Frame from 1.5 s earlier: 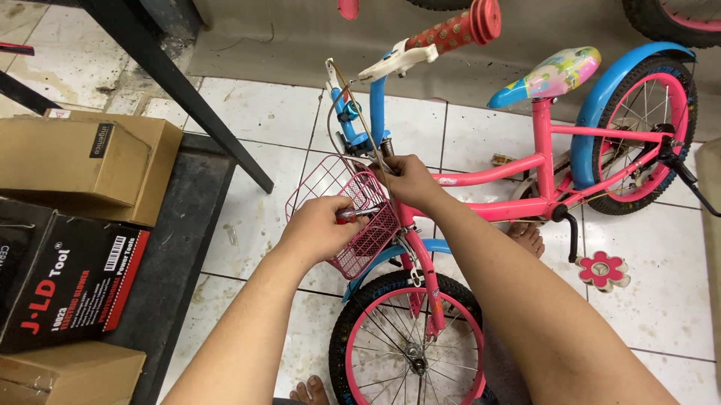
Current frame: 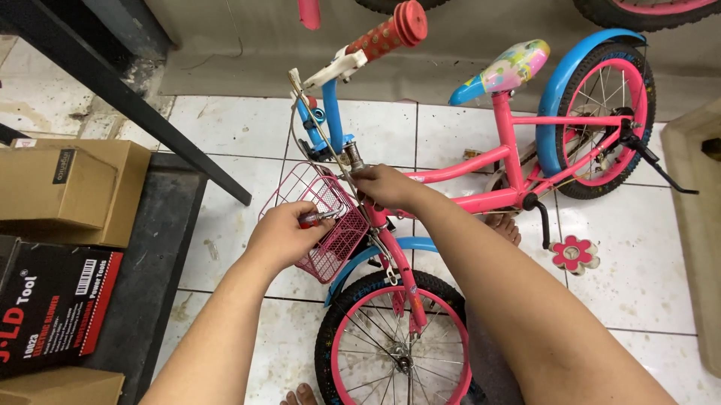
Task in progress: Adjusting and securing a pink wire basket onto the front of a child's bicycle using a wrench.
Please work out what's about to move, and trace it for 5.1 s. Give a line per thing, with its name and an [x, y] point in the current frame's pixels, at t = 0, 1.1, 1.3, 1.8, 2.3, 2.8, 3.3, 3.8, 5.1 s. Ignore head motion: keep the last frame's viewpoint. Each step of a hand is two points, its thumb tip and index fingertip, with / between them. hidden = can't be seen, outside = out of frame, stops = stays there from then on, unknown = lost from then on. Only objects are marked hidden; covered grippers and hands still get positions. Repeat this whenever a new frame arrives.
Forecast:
red-handled screwdriver: [317, 217] [315, 217] [315, 216] [314, 215] [306, 216] [315, 220] [311, 240] [329, 236] outside
large silver combination wrench: [360, 174] [352, 168] [344, 178] [347, 182] [458, 207] [510, 289] [533, 352] [523, 377] [526, 395]
left hand: [324, 228]/[318, 231] [324, 228]/[316, 233] [323, 228]/[315, 232] [325, 226]/[318, 226] [323, 229]/[313, 220] [330, 234]/[314, 217] [333, 266]/[312, 238] [337, 254]/[318, 242] outside
right hand: [355, 183]/[350, 182] [343, 181]/[344, 171] [352, 190]/[342, 182] [354, 192]/[344, 183] [464, 216]/[454, 207] [495, 270]/[493, 242] [515, 318]/[509, 277] [520, 377]/[515, 348] outside

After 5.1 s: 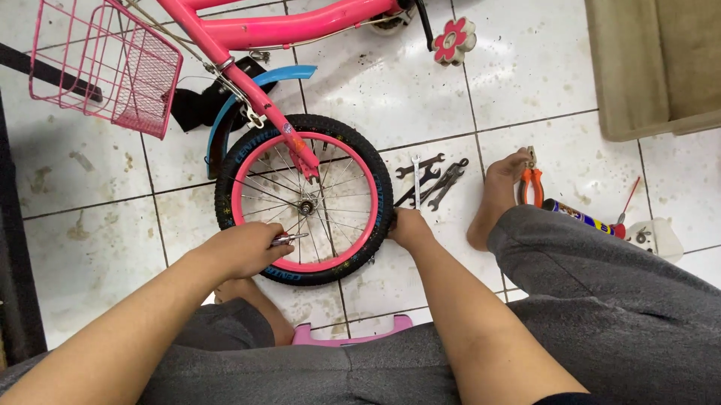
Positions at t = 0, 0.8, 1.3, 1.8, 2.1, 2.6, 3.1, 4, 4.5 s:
red-handled screwdriver: [283, 239] [267, 248] [273, 241] [271, 235] [267, 229] [271, 228] [219, 165] [65, 34] [72, 38]
small silver combination wrench: hidden hidden [376, 244] [380, 234] [395, 209] [407, 221] [392, 171] [243, 78] [246, 84]
left hand: [289, 249]/[276, 246] [269, 258]/[261, 251] [278, 252]/[266, 247] [277, 246]/[267, 240] [269, 238]/[260, 235] [272, 240]/[262, 233] [225, 175]/[208, 175] [110, 45]/[89, 48] [122, 58]/[97, 52]
right hand: [388, 233]/[391, 226] [396, 221]/[394, 200] [385, 236]/[382, 210] [377, 238]/[383, 215] [384, 219]/[398, 211] [400, 215]/[414, 203] [385, 156]/[392, 147] [244, 50]/[241, 33] [245, 56]/[243, 36]

